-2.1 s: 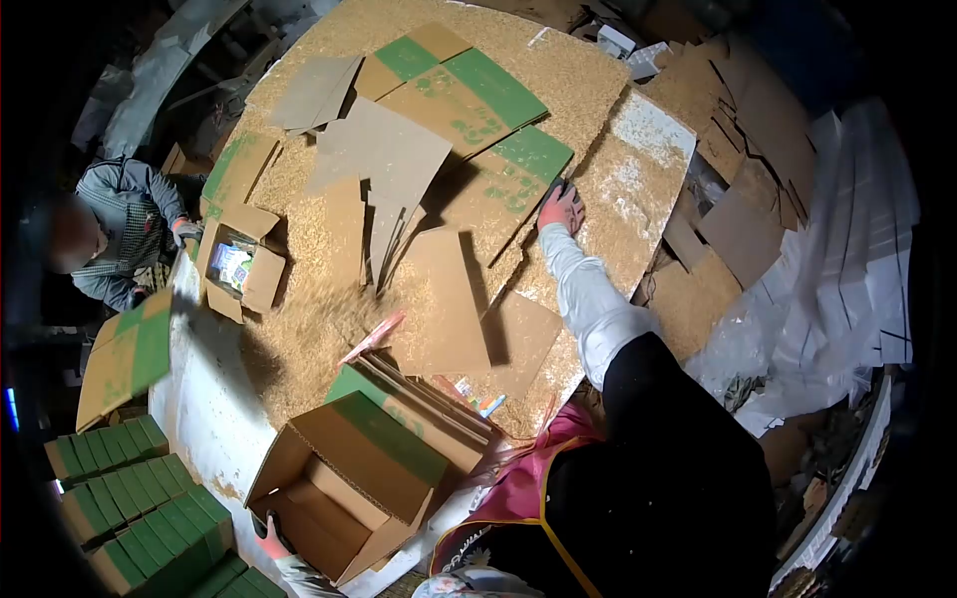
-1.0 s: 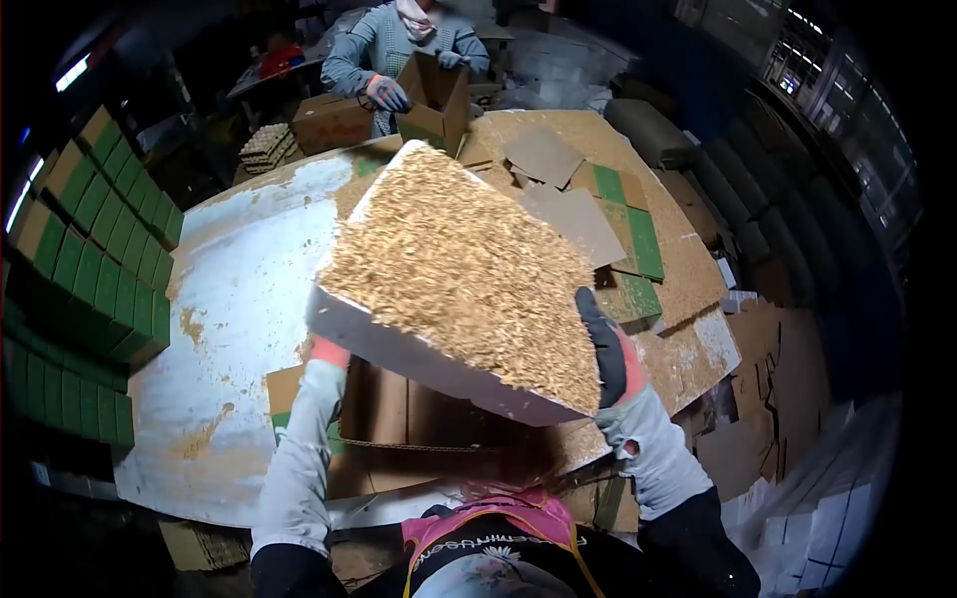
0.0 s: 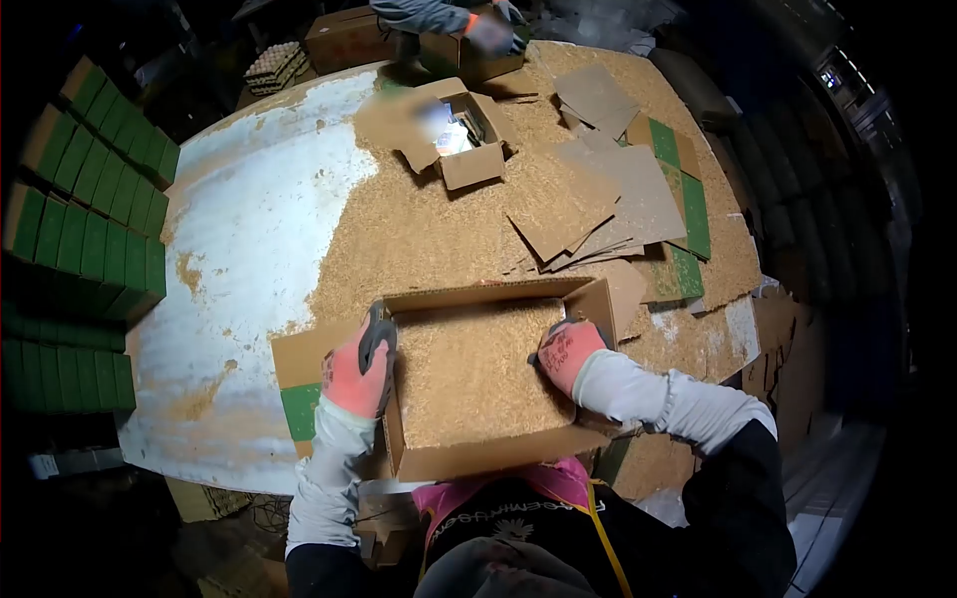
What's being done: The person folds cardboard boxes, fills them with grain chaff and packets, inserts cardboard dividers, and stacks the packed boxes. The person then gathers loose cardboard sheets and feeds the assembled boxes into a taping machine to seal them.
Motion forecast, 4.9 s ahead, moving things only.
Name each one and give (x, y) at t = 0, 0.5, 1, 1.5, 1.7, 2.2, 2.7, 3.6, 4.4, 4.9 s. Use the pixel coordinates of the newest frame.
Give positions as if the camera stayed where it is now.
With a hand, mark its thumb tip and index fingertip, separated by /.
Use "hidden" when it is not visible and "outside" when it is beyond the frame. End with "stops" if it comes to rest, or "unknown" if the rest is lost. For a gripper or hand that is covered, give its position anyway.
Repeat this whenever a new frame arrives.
green and brown cardboard box: (496, 377) (491, 355) (491, 355) (491, 355) (491, 355) (490, 358) (486, 356) (244, 290) stops
green and brown cardboard box: (302, 386) (302, 386) (302, 386) (302, 386) (302, 386) (302, 386) (302, 386) (302, 386) (540, 369) (556, 488)
small printed packet: hidden (442, 118) (434, 88) (490, 376) (504, 386) hidden hidden hidden hidden hidden
cardboard divider sheet: (561, 206) (561, 206) (561, 206) (561, 206) (561, 206) (419, 320) (241, 291) stops
left hand: (370, 336)/(365, 314) (440, 132)/(440, 117) (418, 104)/(422, 83) (450, 392)/(477, 349) (373, 359)/(345, 312) (354, 360)/(340, 338) (347, 369)/(345, 340) (297, 367)/(306, 366) (279, 425)/(269, 386) (351, 370)/(346, 339)
right hand: (546, 366)/(559, 356) (602, 206)/(609, 180) (612, 205)/(609, 205) (642, 231)/(655, 237) (603, 269)/(616, 264) (581, 435)/(569, 417) (625, 333)/(615, 307) (272, 285)/(304, 258) (582, 470)/(580, 432) (617, 462)/(606, 460)

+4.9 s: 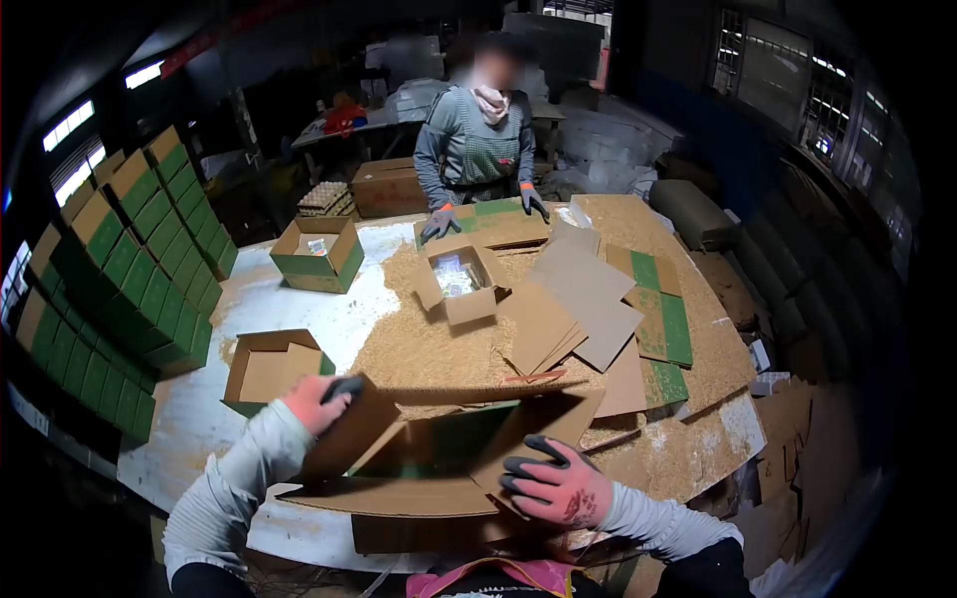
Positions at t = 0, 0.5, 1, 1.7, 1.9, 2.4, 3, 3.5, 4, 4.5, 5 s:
green and brown cardboard box: (441, 456) (437, 428) (434, 477) (436, 473) (439, 472) (444, 472) (451, 503) (485, 453) (502, 459) stops
white foam tray of chaff: hidden hidden hidden (604, 429) (605, 429) (667, 481) (483, 414) (507, 461) (501, 466) (487, 468) (487, 468)
cardboard divider sheet: hidden hidden (587, 307) (587, 307) (587, 307) (587, 307) (587, 307) (587, 307) (587, 307) (582, 323) (434, 229)
left hand: (345, 403)/(347, 388) (470, 445)/(503, 423) (399, 478)/(360, 423) (350, 440)/(340, 424) (359, 439)/(350, 420) (360, 440)/(350, 421) (416, 390)/(413, 392) (427, 405)/(422, 395) (426, 415)/(419, 395) (514, 317)/(520, 289) (478, 259)/(478, 244)
right hand: (535, 499)/(521, 492) (546, 483)/(530, 420) (529, 466)/(550, 417) (627, 440)/(640, 444) (610, 425)/(632, 435) (718, 492)/(718, 483) (556, 437)/(542, 416) (560, 458)/(567, 442) (464, 456)/(461, 448) (623, 332)/(635, 320) (596, 499)/(595, 477)

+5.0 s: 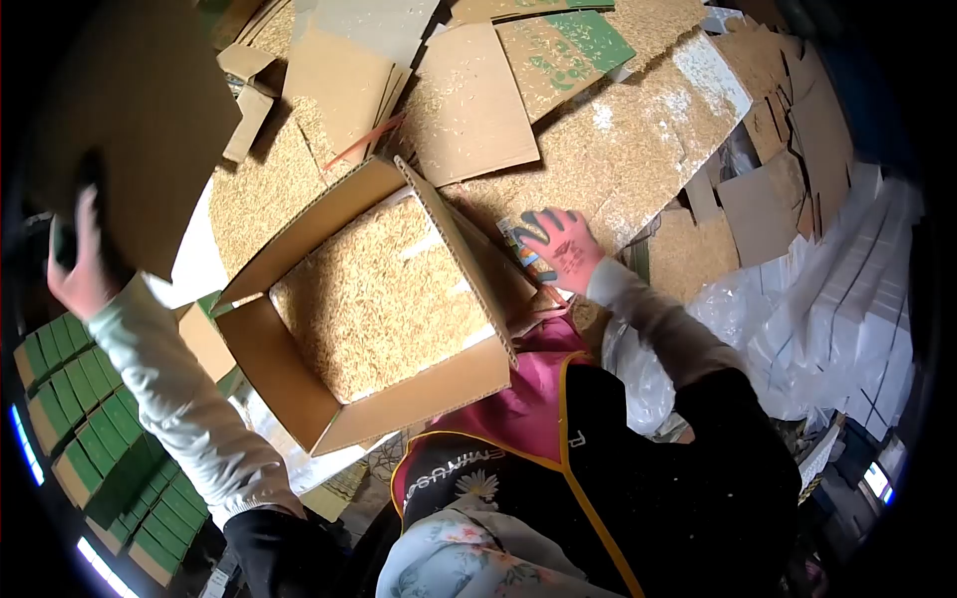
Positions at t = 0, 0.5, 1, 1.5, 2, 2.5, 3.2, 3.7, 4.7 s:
green and brown cardboard box: (371, 306) (371, 306) (371, 306) (235, 344) (183, 385) (181, 378) stops
green and brown cardboard box: (428, 257) (428, 257) (428, 257) (428, 257) (428, 257) (355, 339) (289, 402) (319, 321) (335, 380)
small printed packet: (523, 244) (311, 324) hidden hidden hidden hidden hidden hidden hidden
cardboard divider sheet: (135, 127) (129, 334) (173, 394) stops
left hand: (93, 205)/(85, 184) (156, 550)/(128, 537) (272, 447)/(279, 382) (227, 390)/(206, 375) (217, 440)/(213, 436) (303, 424)/(262, 420) (220, 450)/(207, 425) (315, 325)/(320, 282) (263, 413)/(250, 397)
right hand: (543, 257)/(526, 229) (401, 375)/(339, 351) (510, 240)/(486, 217) (286, 296)/(287, 274) (188, 357)/(180, 320) (341, 341)/(315, 299) (361, 440)/(324, 437) (381, 458)/(314, 395) (385, 313)/(407, 261)

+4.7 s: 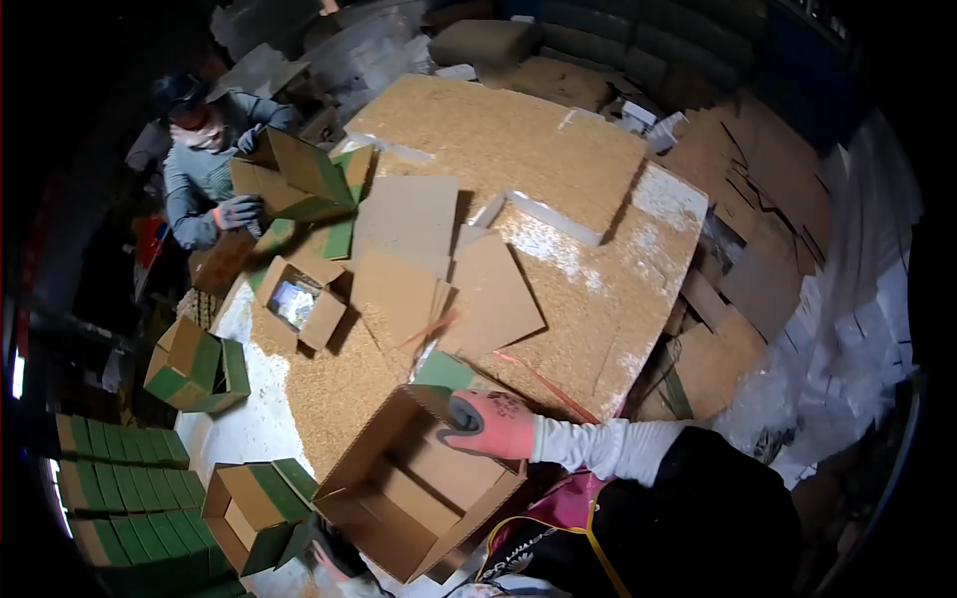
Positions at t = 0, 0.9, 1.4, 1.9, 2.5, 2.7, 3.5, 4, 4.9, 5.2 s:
green and brown cardboard box: (251, 516) (251, 516) (251, 516) (251, 516) (251, 516) (251, 516) (251, 516) (251, 516) (240, 516) (285, 518)
green and brown cardboard box: (419, 481) (417, 468) (437, 529) (438, 456) (436, 425) (436, 425) (436, 425) (436, 425) (247, 465) (237, 510)
white foam tray of chaff: (568, 187) (528, 252) (398, 439) (445, 453) (438, 438) (438, 438) (438, 438) (438, 438) hidden hidden
small printed packet: hidden hidden hidden hidden (282, 304) (284, 304) (377, 435) hidden hidden hidden
cardboard divider sheet: (396, 299) (396, 299) (396, 299) (396, 299) (373, 348) (361, 362) (258, 355) (420, 442) (243, 520) (219, 527)
left hand: (346, 532)/(334, 521) (341, 499)/(329, 491) (335, 466)/(337, 461) (359, 474)/(337, 457) (400, 350)/(403, 340) (368, 371)/(371, 373) (243, 371)/(231, 359) (449, 485)/(450, 459) (227, 548)/(216, 549) (263, 585)/(260, 581)
right hand: (454, 433)/(465, 403) (601, 251)/(591, 228) (456, 441)/(423, 407) (493, 408)/(485, 374) (298, 310)/(278, 298) (285, 296)/(277, 294) (430, 436)/(378, 403) (526, 358)/(499, 325) (258, 469)/(263, 463) (235, 511)/(233, 478)

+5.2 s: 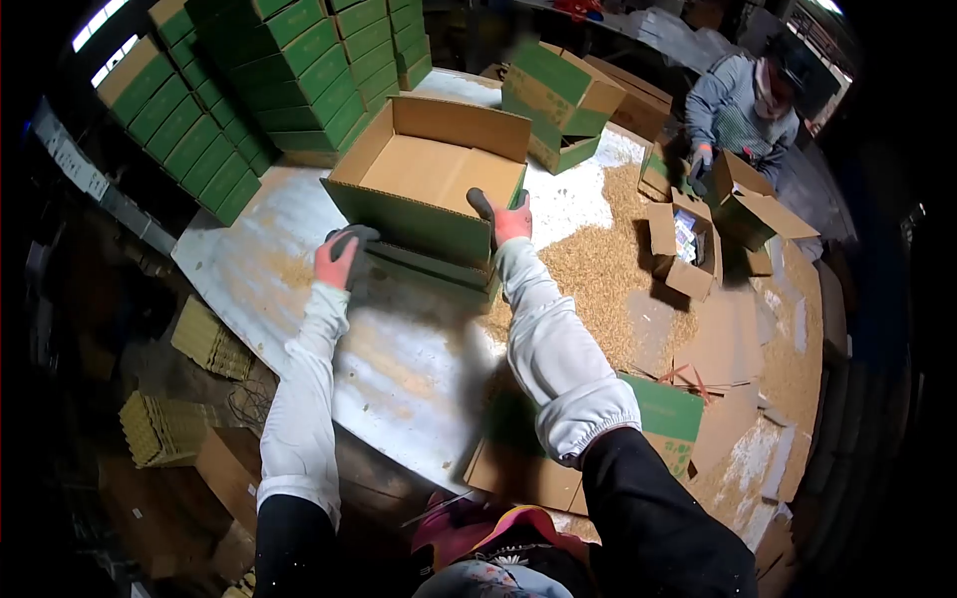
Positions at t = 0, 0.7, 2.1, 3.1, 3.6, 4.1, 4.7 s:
green and brown cardboard box: (576, 441) (624, 447) (688, 445) (693, 457) (754, 449) stops
white foam tray of chaff: hidden (797, 468) (797, 468) (797, 468) (774, 469) (756, 469) (696, 369)
left hand: (358, 244)/(356, 235) (547, 412)/(519, 376) (658, 438)/(689, 438) (547, 411)/(526, 358) unknown
right hand: (481, 199)/(519, 190) (611, 446)/(633, 412) (715, 501)/(710, 480) (703, 459)/(699, 446) unknown

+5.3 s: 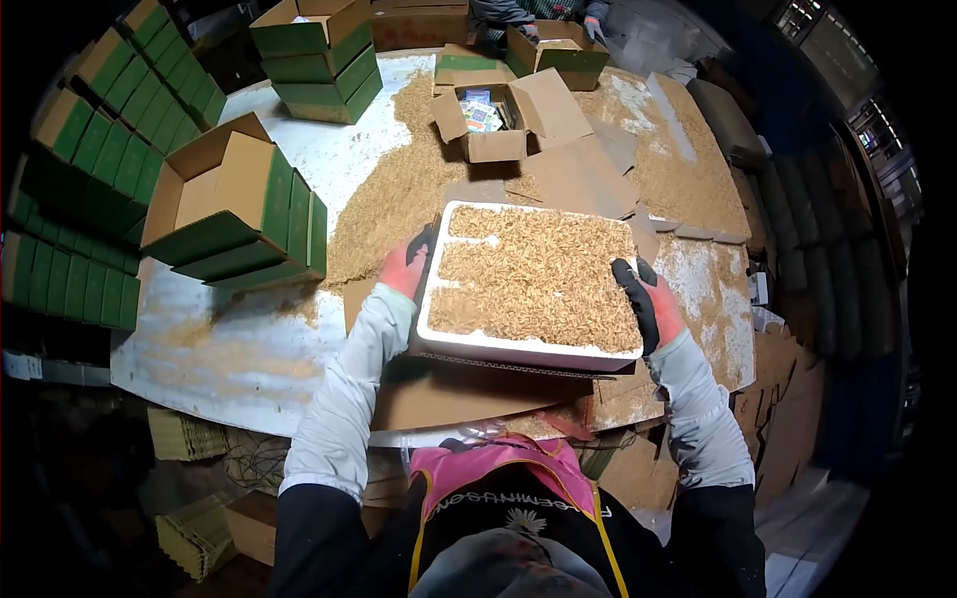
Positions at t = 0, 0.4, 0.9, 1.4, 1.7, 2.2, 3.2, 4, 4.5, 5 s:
green and brown cardboard box: (516, 359) (524, 326) (526, 299) (526, 299) (526, 299) (526, 299) (526, 299) (520, 302) (328, 189) (165, 199)
white foam tray of chaff: (534, 284) (519, 325) (521, 312) (521, 312) (521, 312) (521, 312) (521, 312) hidden hidden hidden
small printed packet: hidden hidden hidden (471, 92) (500, 94) (499, 78) (574, 277) hidden hidden hidden
cardboard divider sheet: hidden (467, 197) (479, 203) (474, 206) (472, 213) (460, 164) (547, 148) (516, 314) stops
gray cardboard sheet: hidden hidden hidden hidden hidden hidden (646, 169) (649, 215) stops
left hand: (427, 248)/(422, 242) (427, 290)/(421, 270) (498, 211)/(508, 202) (503, 215)/(513, 214) (485, 210)/(484, 211) (439, 137)/(456, 130) (467, 225)/(433, 142) (420, 319)/(417, 288) (196, 184)/(184, 156) (153, 309)/(152, 296)
right hand: (624, 262)/(610, 260) (583, 319)/(606, 286) (537, 140)/(542, 141) (484, 103)/(475, 91) (508, 95)/(504, 86) (529, 94)/(523, 85) (711, 222)/(698, 212) (590, 310)/(577, 302) (458, 198)/(450, 189) (234, 178)/(280, 135)

